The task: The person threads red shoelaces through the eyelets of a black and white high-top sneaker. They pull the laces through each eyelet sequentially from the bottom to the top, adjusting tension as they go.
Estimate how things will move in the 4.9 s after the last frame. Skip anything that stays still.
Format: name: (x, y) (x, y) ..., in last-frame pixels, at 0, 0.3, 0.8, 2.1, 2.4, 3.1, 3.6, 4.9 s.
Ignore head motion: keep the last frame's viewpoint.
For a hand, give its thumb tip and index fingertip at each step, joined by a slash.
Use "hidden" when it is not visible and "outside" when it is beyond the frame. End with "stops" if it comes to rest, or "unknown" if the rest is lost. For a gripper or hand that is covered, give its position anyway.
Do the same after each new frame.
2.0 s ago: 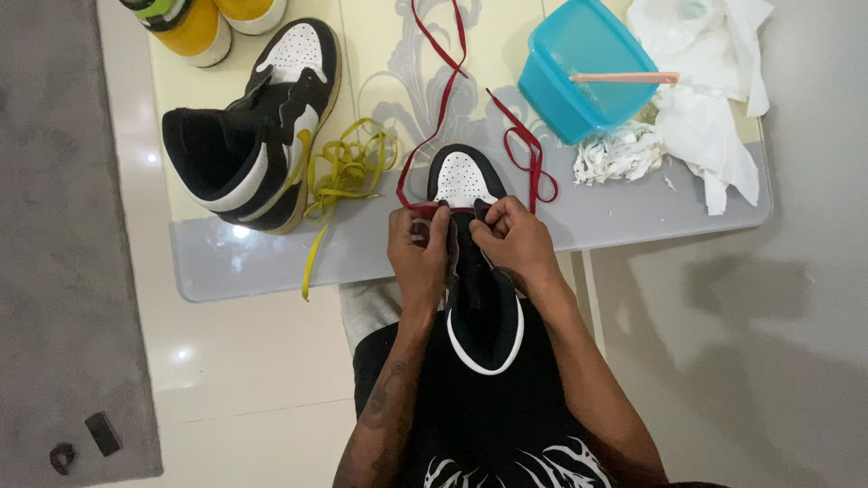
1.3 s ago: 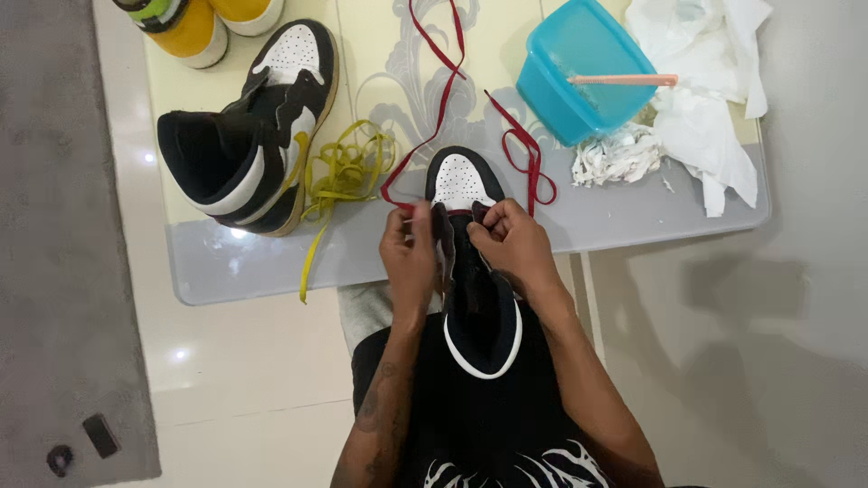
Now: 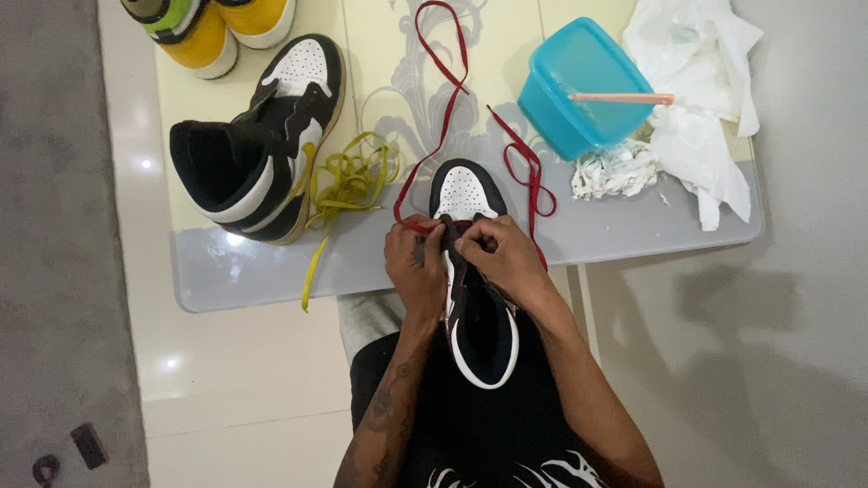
right hand: (463, 243)/(460, 244) (464, 243)/(462, 243) (487, 237)/(480, 220) (517, 210)/(529, 190) (508, 152)/(511, 128) (457, 243)/(477, 242) (456, 239)/(462, 246) (502, 219)/(504, 207)

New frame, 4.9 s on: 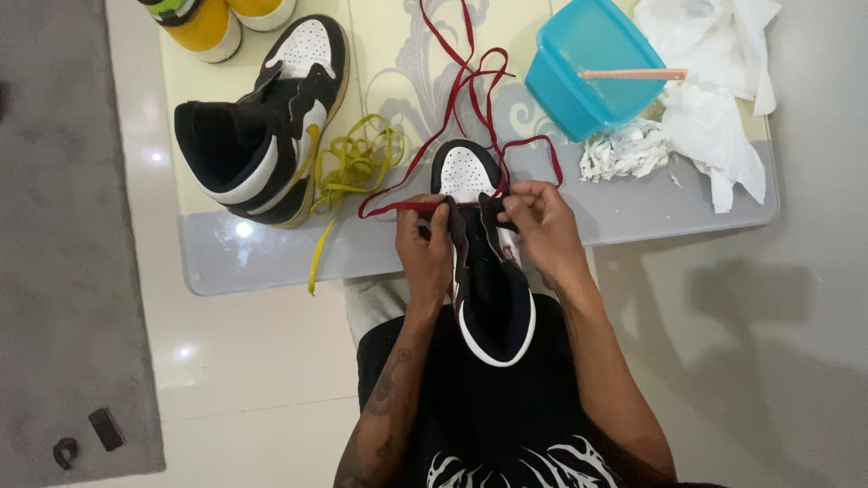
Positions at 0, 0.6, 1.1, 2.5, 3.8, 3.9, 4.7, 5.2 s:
right hand: (508, 200)/(511, 188) (493, 204)/(496, 197) (613, 175)/(606, 177) (531, 199)/(536, 199) (538, 182)/(536, 176) (549, 178)/(540, 171) (567, 173)/(568, 163) (549, 169)/(564, 148)

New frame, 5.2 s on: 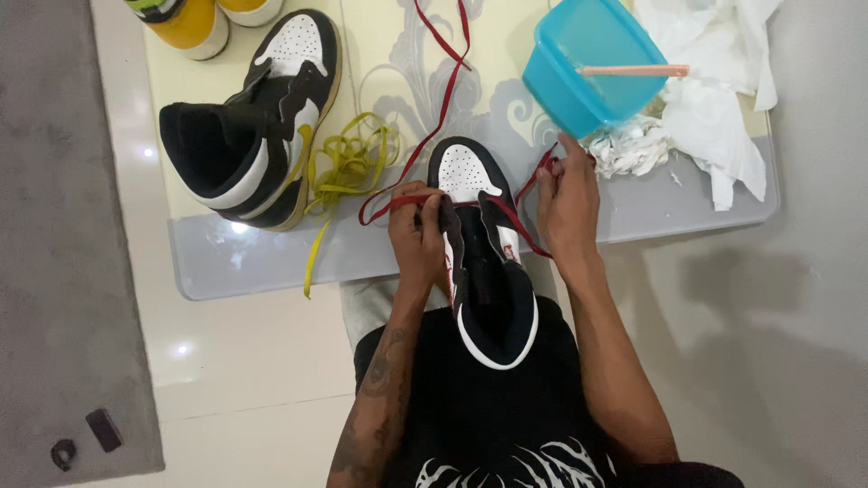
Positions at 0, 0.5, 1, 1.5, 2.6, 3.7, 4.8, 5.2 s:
red shoelace: (467, 205) (460, 207) (463, 205) (469, 201) (465, 205) (464, 205) (448, 202) (449, 201)
left hand: (430, 193)/(441, 193) (431, 195)/(434, 189) (456, 208)/(442, 212) (472, 220)/(438, 214) (455, 214)/(434, 219) (449, 211)/(441, 214) (441, 211)/(442, 209) (434, 208)/(439, 206)
right hand: (546, 168)/(560, 146) (490, 204)/(477, 187) (508, 200)/(514, 194) (546, 192)/(542, 187) (549, 165)/(557, 164) (497, 186)/(488, 173) (453, 208)/(451, 205) (453, 211)/(452, 205)

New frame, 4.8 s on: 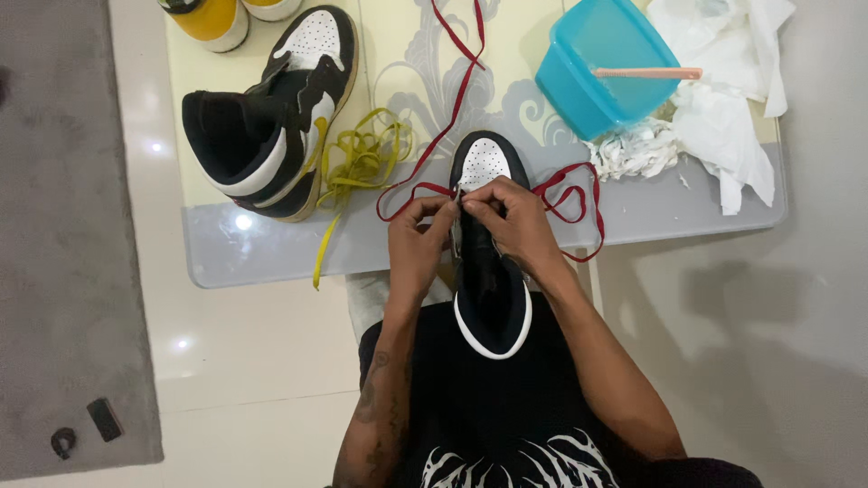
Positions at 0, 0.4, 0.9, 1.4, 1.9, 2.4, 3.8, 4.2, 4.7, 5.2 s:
red shoelace: (461, 195) (463, 194) (464, 194) (464, 192) (481, 194) (479, 198) stops
left hand: (454, 204)/(454, 203) (447, 201)/(452, 200) (454, 202)/(456, 198) (442, 198)/(448, 205) (404, 211)/(415, 214) (407, 207)/(402, 208) (440, 208)/(438, 208) (422, 218)/(413, 203) (388, 224)/(385, 226) (439, 209)/(438, 210)
right hand: (466, 202)/(464, 199) (465, 204)/(465, 199) (469, 204)/(470, 196) (471, 212)/(470, 185) (533, 181)/(531, 165) (509, 224)/(512, 232) (486, 217)/(507, 232) stops

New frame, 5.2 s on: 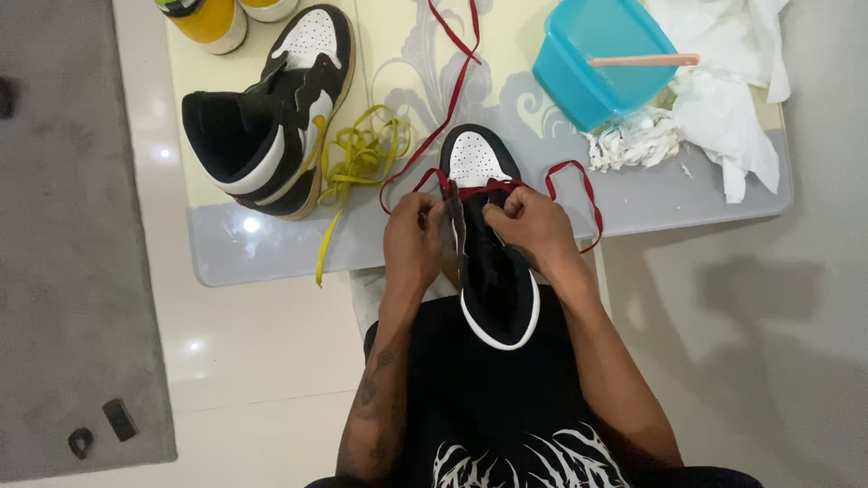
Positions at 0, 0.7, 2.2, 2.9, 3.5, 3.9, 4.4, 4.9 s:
left hand: (438, 204)/(438, 206) (438, 207)/(434, 208) (442, 200)/(443, 205) (450, 193)/(443, 197) (427, 203)/(421, 199) (414, 209)/(417, 216) (435, 194)/(432, 187) (406, 211)/(409, 217)

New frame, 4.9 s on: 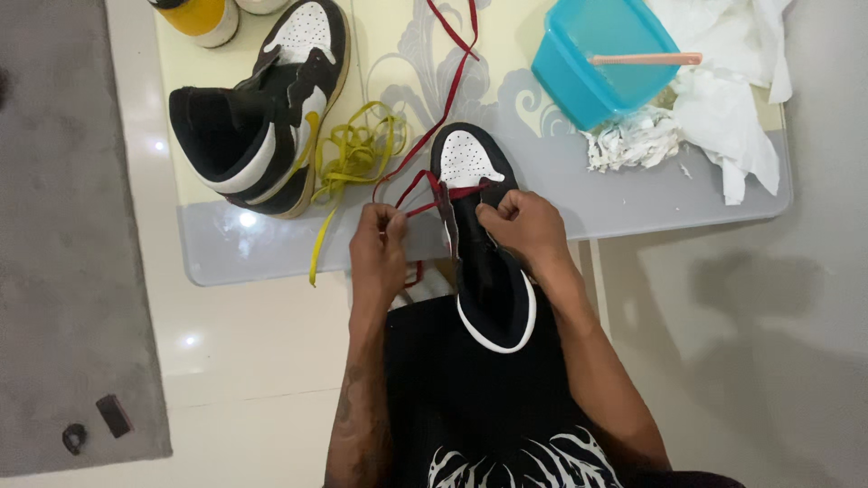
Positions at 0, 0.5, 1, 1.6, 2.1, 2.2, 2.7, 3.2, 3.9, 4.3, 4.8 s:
red shoelace: (462, 192) (465, 191) (465, 191) (449, 189) (446, 185) (446, 186) (447, 188) (445, 182) (465, 190) (464, 188) (445, 183)
left hand: (398, 212)/(402, 218) (443, 187)/(446, 216) (435, 197)/(442, 214) (439, 195)/(447, 213) (441, 193)/(449, 216) (441, 198)/(449, 219) (435, 196)/(435, 214) (442, 186)/(445, 218) (448, 195)/(449, 208) (444, 201)/(441, 207) (442, 201)/(439, 200)
right hand: (478, 209)/(500, 226) (482, 209)/(501, 225) (477, 209)/(493, 198) (468, 191)/(464, 188) (460, 200)/(462, 191) (460, 200)/(461, 193) (463, 195)/(466, 192) (464, 196)/(467, 187) (479, 210)/(501, 210) (497, 201)/(506, 196) (463, 198)/(462, 188)

